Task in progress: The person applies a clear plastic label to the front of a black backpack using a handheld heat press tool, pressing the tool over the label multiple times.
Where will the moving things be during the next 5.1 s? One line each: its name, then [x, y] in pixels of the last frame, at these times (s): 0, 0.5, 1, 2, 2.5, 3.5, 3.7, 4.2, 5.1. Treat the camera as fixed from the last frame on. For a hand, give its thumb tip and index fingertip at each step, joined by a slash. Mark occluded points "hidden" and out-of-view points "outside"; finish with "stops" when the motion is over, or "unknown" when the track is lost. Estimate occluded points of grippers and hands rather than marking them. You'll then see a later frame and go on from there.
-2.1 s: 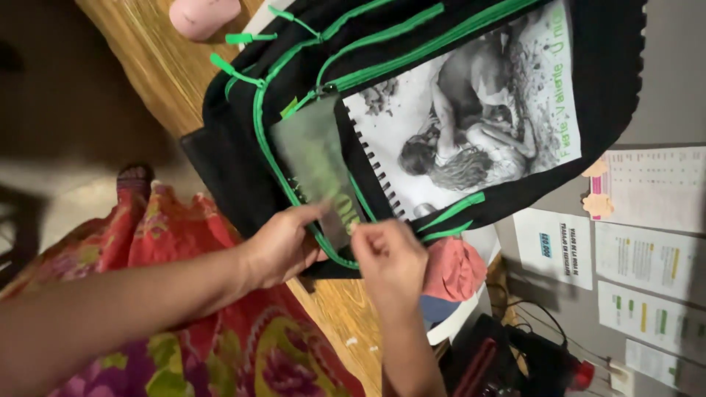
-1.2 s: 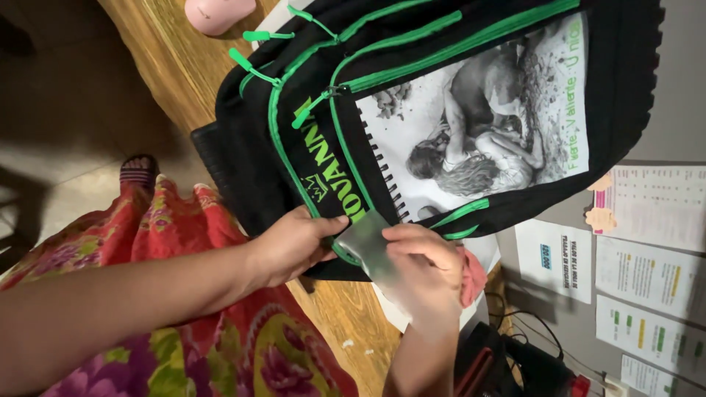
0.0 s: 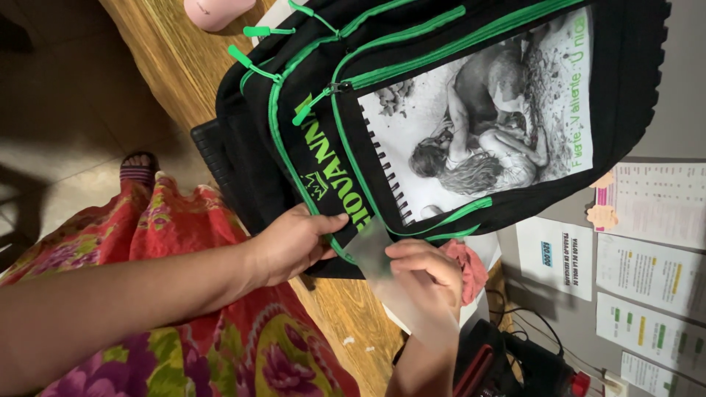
clear plastic film sheet: [402, 283] [404, 291] [412, 297] [356, 296] [356, 296] [440, 269] [470, 254] [400, 111] [355, 165]
left hand: [347, 216]/[337, 215] [347, 216]/[343, 214] [345, 215]/[331, 212] [344, 218]/[349, 212] [344, 218]/[343, 215] [330, 190]/[330, 149] [340, 193]/[338, 151] [338, 213]/[337, 154] [333, 199]/[344, 147]
right hand: [399, 266]/[392, 267] [404, 270]/[398, 272] [414, 284]/[409, 279] [382, 283]/[371, 285] [384, 283]/[372, 283] [452, 242]/[439, 236] [407, 191]/[387, 173] [368, 44]/outside [365, 170]/[398, 141]

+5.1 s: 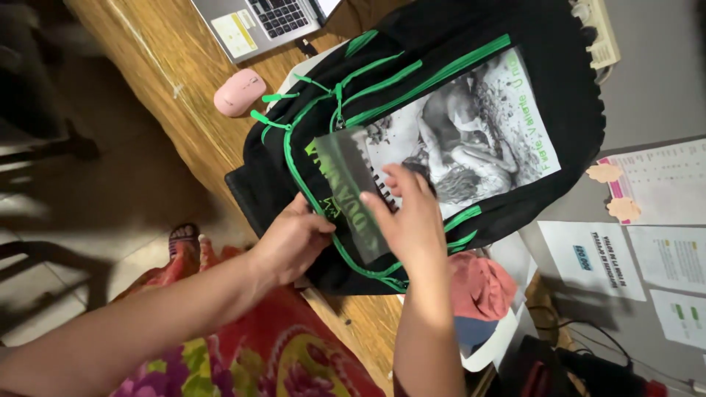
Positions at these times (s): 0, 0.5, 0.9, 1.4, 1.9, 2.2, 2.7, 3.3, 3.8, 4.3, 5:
black backpack with green trim: [425, 146] [430, 149] [432, 156] [437, 155] [439, 153] [434, 154] [436, 158] [437, 158] [430, 162] [392, 162] [430, 164]
clear plastic film sheet: [355, 194] [355, 201] [425, 223] [351, 218] [334, 210] [329, 208] [324, 207] [323, 206] [323, 212] [294, 222] [328, 218]
left hand: [341, 223]/[345, 182] [327, 179]/[345, 171] [303, 187]/[339, 194] [281, 183]/[336, 197] [325, 215]/[327, 187] [329, 204]/[334, 203] [314, 199]/[333, 195] [313, 192]/[333, 195] [310, 194]/[322, 186] [287, 206]/[302, 199] [316, 200]/[327, 193]
right hand: [364, 196]/[387, 169] [380, 244]/[404, 233] [436, 259]/[439, 242] [405, 259]/[407, 241] [379, 251]/[380, 233] [374, 244]/[374, 228] [370, 240]/[377, 231] [349, 250]/[361, 240] [506, 284]/[506, 280] [509, 217]/[493, 209] [625, 247]/[638, 244]

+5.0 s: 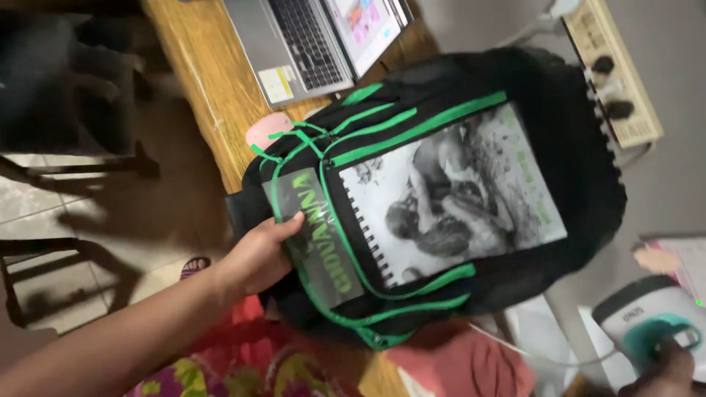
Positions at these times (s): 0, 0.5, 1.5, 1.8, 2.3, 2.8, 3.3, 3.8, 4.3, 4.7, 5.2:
black backpack with green trim: [425, 198] [404, 190] [401, 191] [402, 187] [402, 180] [397, 180] [388, 182] [392, 175] [388, 174] stops
clear plastic film sheet: [314, 237] [312, 228] [310, 230] [310, 228] [310, 224] [307, 225] [305, 227] [305, 223] [301, 229] [303, 245] [304, 250]
white and teal mini heat press: [653, 322] [344, 266] [328, 249] [320, 243] [324, 245] [335, 263] [328, 258] [320, 231] [313, 213] [310, 202] [311, 192]
left hand: [304, 216]/[319, 213] [311, 214]/[324, 217] [296, 202]/[332, 225] [296, 202]/[332, 225] [293, 199]/[331, 222] [298, 197]/[329, 219] [275, 196]/[278, 180] [278, 198]/[283, 178] [279, 191]/[282, 176] [278, 189]/[281, 177] [278, 191]/[280, 182]
right hand: [664, 334]/[685, 334] [338, 273]/[374, 252] [322, 249]/[348, 224] [314, 244]/[341, 219] [316, 247]/[344, 221] [330, 262]/[356, 243] [321, 251]/[349, 231] [314, 230]/[339, 209] [307, 212]/[334, 191] [304, 197]/[330, 179] [307, 183]/[335, 170]

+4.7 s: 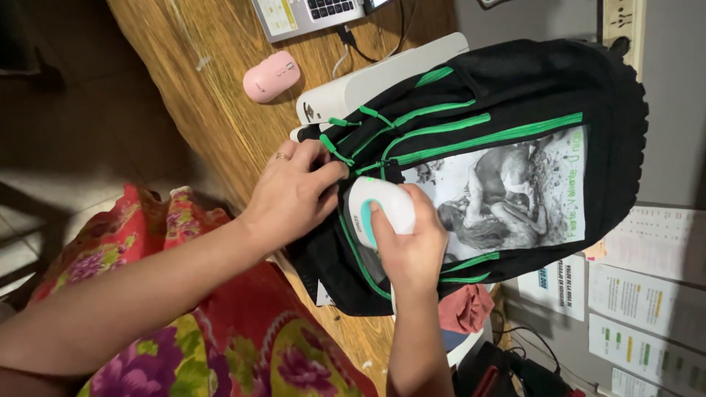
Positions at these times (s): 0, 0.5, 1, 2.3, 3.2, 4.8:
clear plastic film sheet: [362, 245] [362, 248] [364, 249] [355, 218] [356, 219] [358, 213]
white and teal mini heat press: [379, 210] [380, 198] [382, 193] [387, 234] [386, 214] [386, 222]
right hand: [373, 203]/[402, 186] [376, 188]/[407, 176] [377, 183]/[410, 172] [384, 227]/[409, 210] [381, 209]/[410, 193] [381, 214]/[404, 192]

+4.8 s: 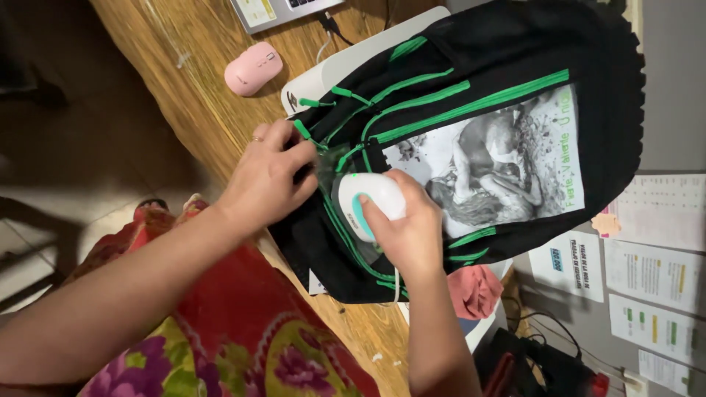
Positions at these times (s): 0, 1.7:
black backpack with green trim: [452, 154] [408, 152]
clear plastic film sheet: [343, 198] [327, 207]
left hand: [313, 173]/[308, 164] [294, 172]/[278, 162]
right hand: [363, 197]/[387, 173] [495, 200]/[495, 197]

